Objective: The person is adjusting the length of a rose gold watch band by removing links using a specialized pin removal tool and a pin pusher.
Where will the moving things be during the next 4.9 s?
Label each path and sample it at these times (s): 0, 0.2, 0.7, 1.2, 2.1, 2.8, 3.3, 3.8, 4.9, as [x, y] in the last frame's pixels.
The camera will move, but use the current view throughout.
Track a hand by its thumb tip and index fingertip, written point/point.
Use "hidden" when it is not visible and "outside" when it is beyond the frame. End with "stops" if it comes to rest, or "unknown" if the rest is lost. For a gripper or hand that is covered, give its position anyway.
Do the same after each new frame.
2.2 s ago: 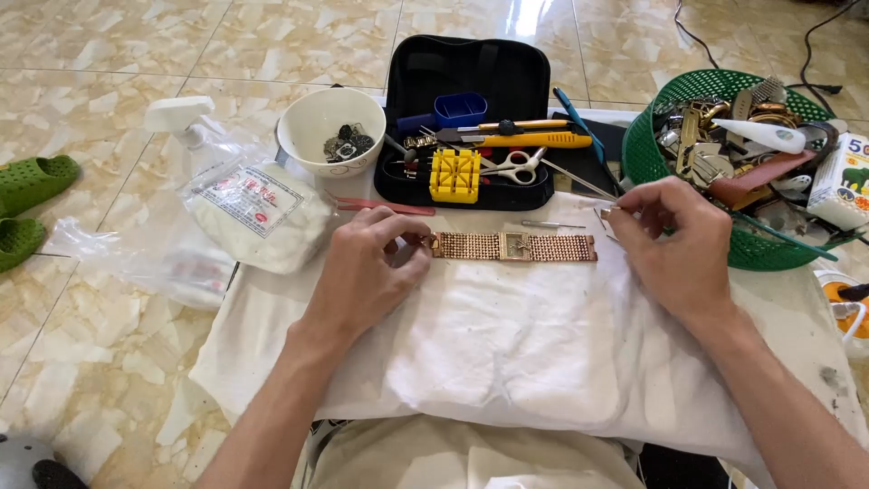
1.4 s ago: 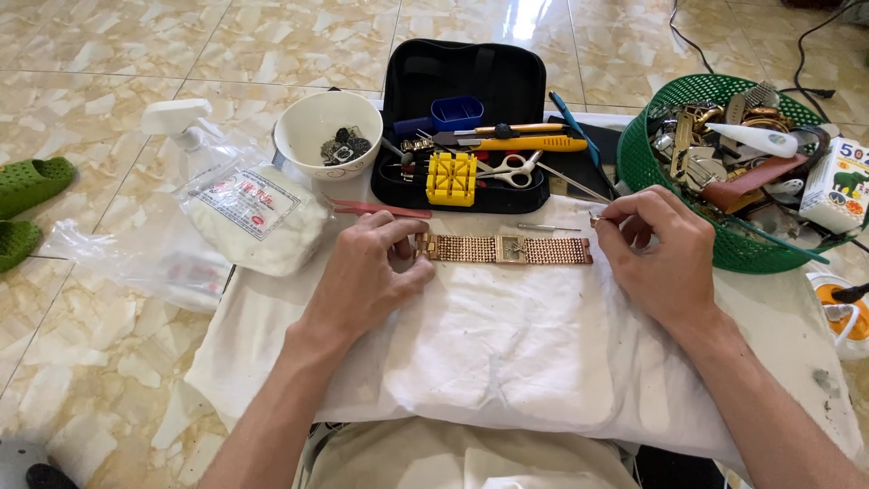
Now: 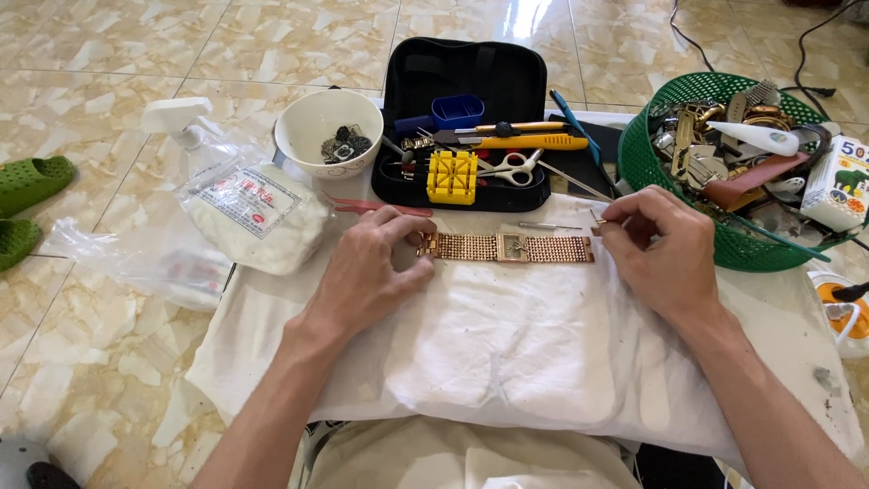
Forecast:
rose gold band link piece: [597, 228] [605, 240] stops
left hand: [424, 264]/[431, 226] [441, 263]/[438, 227] [437, 260]/[436, 229] [438, 260]/[436, 218] [588, 258]/[573, 229] [586, 263]/[569, 237] [584, 266]/[568, 238] [590, 259]/[579, 240] [593, 264]/[585, 227]
right hand: [609, 230]/[607, 219] [619, 235]/[613, 227] [613, 239]/[596, 225] [619, 250]/[597, 226] [622, 261]/[609, 236] [619, 260]/[598, 230] [621, 253]/[611, 233] [617, 244]/[604, 222] [616, 245]/[605, 224]

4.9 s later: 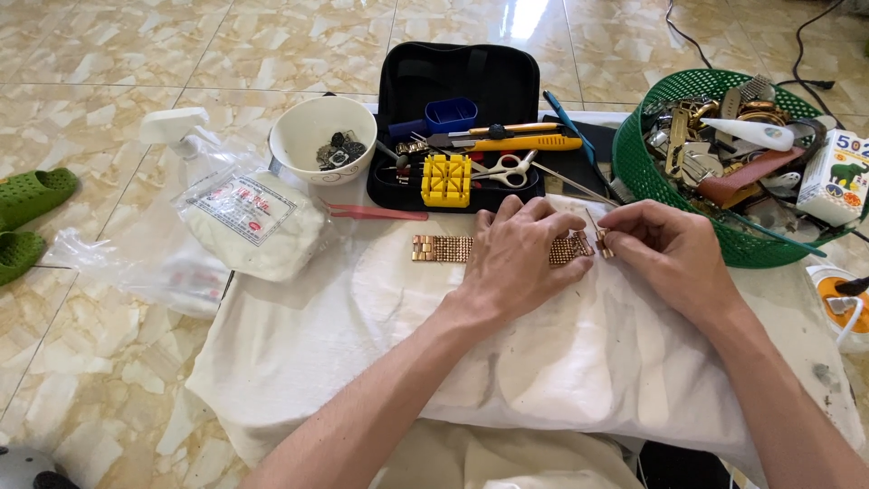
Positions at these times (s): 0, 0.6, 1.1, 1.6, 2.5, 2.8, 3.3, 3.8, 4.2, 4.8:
left hand: [590, 263]/[581, 226] [576, 262]/[566, 235] [573, 265]/[567, 238] [584, 263]/[577, 235] [585, 263]/[575, 237] [600, 268]/[591, 244] [585, 251]/[586, 239] [589, 251]/[582, 246] [585, 247]/[582, 241] [582, 248]/[583, 234]
right hand: [613, 244]/[601, 223] [592, 251]/[587, 231] [598, 264]/[587, 241] [613, 264]/[594, 235] [607, 265]/[601, 229] [611, 258]/[615, 226] [601, 258]/[600, 226] [608, 249]/[613, 218] [605, 256]/[607, 220] [599, 252]/[593, 233]

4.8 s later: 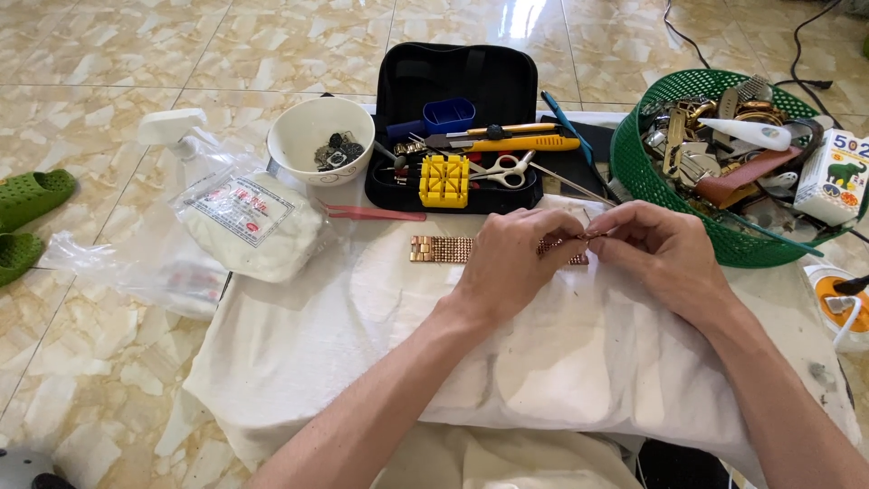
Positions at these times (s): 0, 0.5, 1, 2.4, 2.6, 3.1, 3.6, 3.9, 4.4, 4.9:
left hand: [580, 248]/[581, 234] [576, 248]/[579, 232] [579, 250]/[582, 234] [421, 265]/[435, 224] [417, 267]/[424, 238] [419, 265]/[428, 236] [416, 267]/[424, 239] stops

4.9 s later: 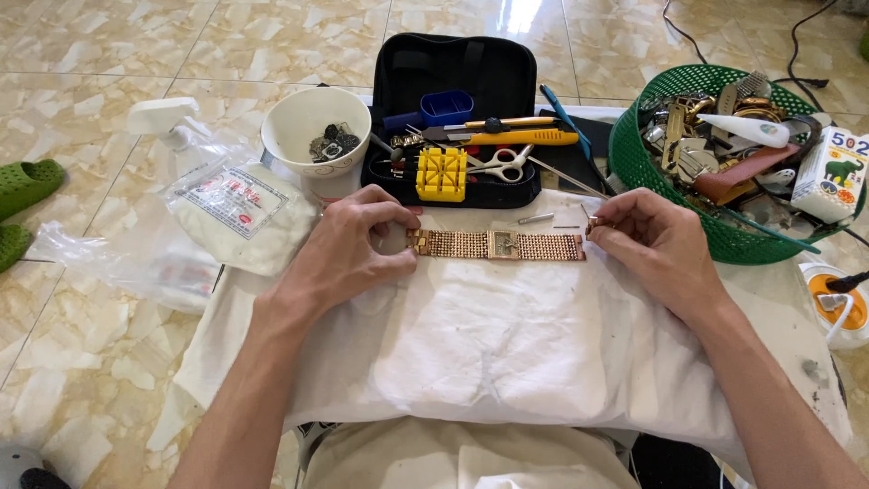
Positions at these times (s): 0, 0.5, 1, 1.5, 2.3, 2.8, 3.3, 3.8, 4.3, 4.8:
small rose gold end link: [580, 247] [580, 247] [580, 247] [580, 247] [580, 247] [579, 244] [579, 238] [577, 236] [590, 234] [587, 225]
left hand: [414, 259]/[417, 230] [409, 270]/[419, 240] [411, 257]/[419, 229] [414, 260]/[421, 232] [440, 258]/[433, 231] [440, 261]/[438, 245] [439, 261]/[432, 229] [438, 261]/[431, 232] [440, 258]/[432, 232] [439, 258]/[428, 215]
right hand: [598, 239]/[596, 220] [597, 239]/[595, 222] [598, 239]/[596, 220] [598, 239]/[596, 221] [599, 228]/[592, 213] [576, 264]/[576, 235] [583, 254]/[589, 221] [582, 244]/[581, 224] [591, 249]/[581, 224] [587, 243]/[578, 224]

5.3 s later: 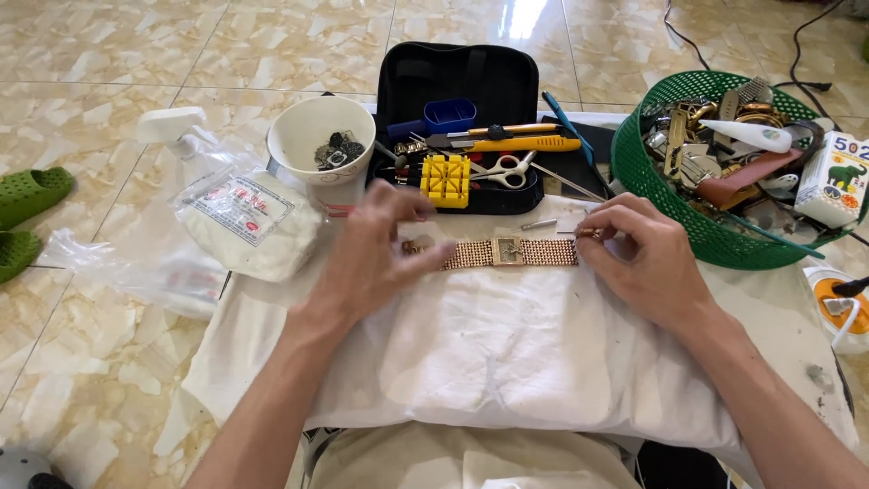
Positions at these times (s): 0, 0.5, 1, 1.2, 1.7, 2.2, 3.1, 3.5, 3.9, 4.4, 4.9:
rose gold watch: [506, 251] [507, 251] [507, 255] [505, 263] [509, 286] stops
yellow band holder block: [445, 181] [458, 220] [464, 214] [470, 214] [485, 233] [483, 238] stops
silver pin punch: [540, 224] [540, 224] [540, 224] [540, 224] [540, 224] [540, 224] [540, 224] [540, 224] [535, 224] [514, 211] [504, 209]
small rose gold end link: [588, 234] [528, 248] [533, 261] [533, 268] [543, 235] [479, 225] stops
left hand: [451, 248]/[434, 216] [459, 252]/[463, 191] [467, 250]/[471, 185] [475, 246]/[479, 182] [490, 267]/[492, 204] [481, 250]/[482, 207] [477, 234]/[478, 226] stops
right hand: [582, 248]/[580, 236] [533, 258]/[527, 248] [531, 273]/[527, 266] [529, 279]/[523, 275] [535, 255]/[531, 245] [489, 233]/[482, 222] [517, 221]/[509, 212] [588, 200]/[580, 192] [548, 226]/[546, 213] [526, 223]/[526, 201] [506, 210]/[519, 167]

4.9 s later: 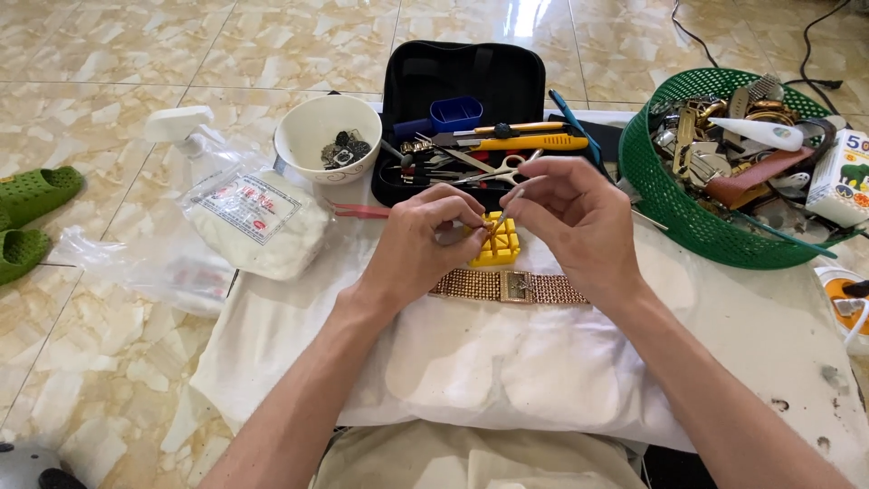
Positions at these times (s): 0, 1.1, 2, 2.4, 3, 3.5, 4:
silver pin punch: [509, 208] [506, 210] [502, 212] [502, 210] [501, 210] [492, 197] [483, 202]
left hand: [483, 236]/[481, 229] [481, 235]/[482, 226] [463, 237]/[470, 229] stops
right hand: [511, 210]/[524, 166] [511, 206]/[521, 185] [504, 213]/[507, 189] [505, 214]/[508, 189] [505, 212]/[511, 185] [488, 206]/[497, 174] [484, 213]/[486, 184]

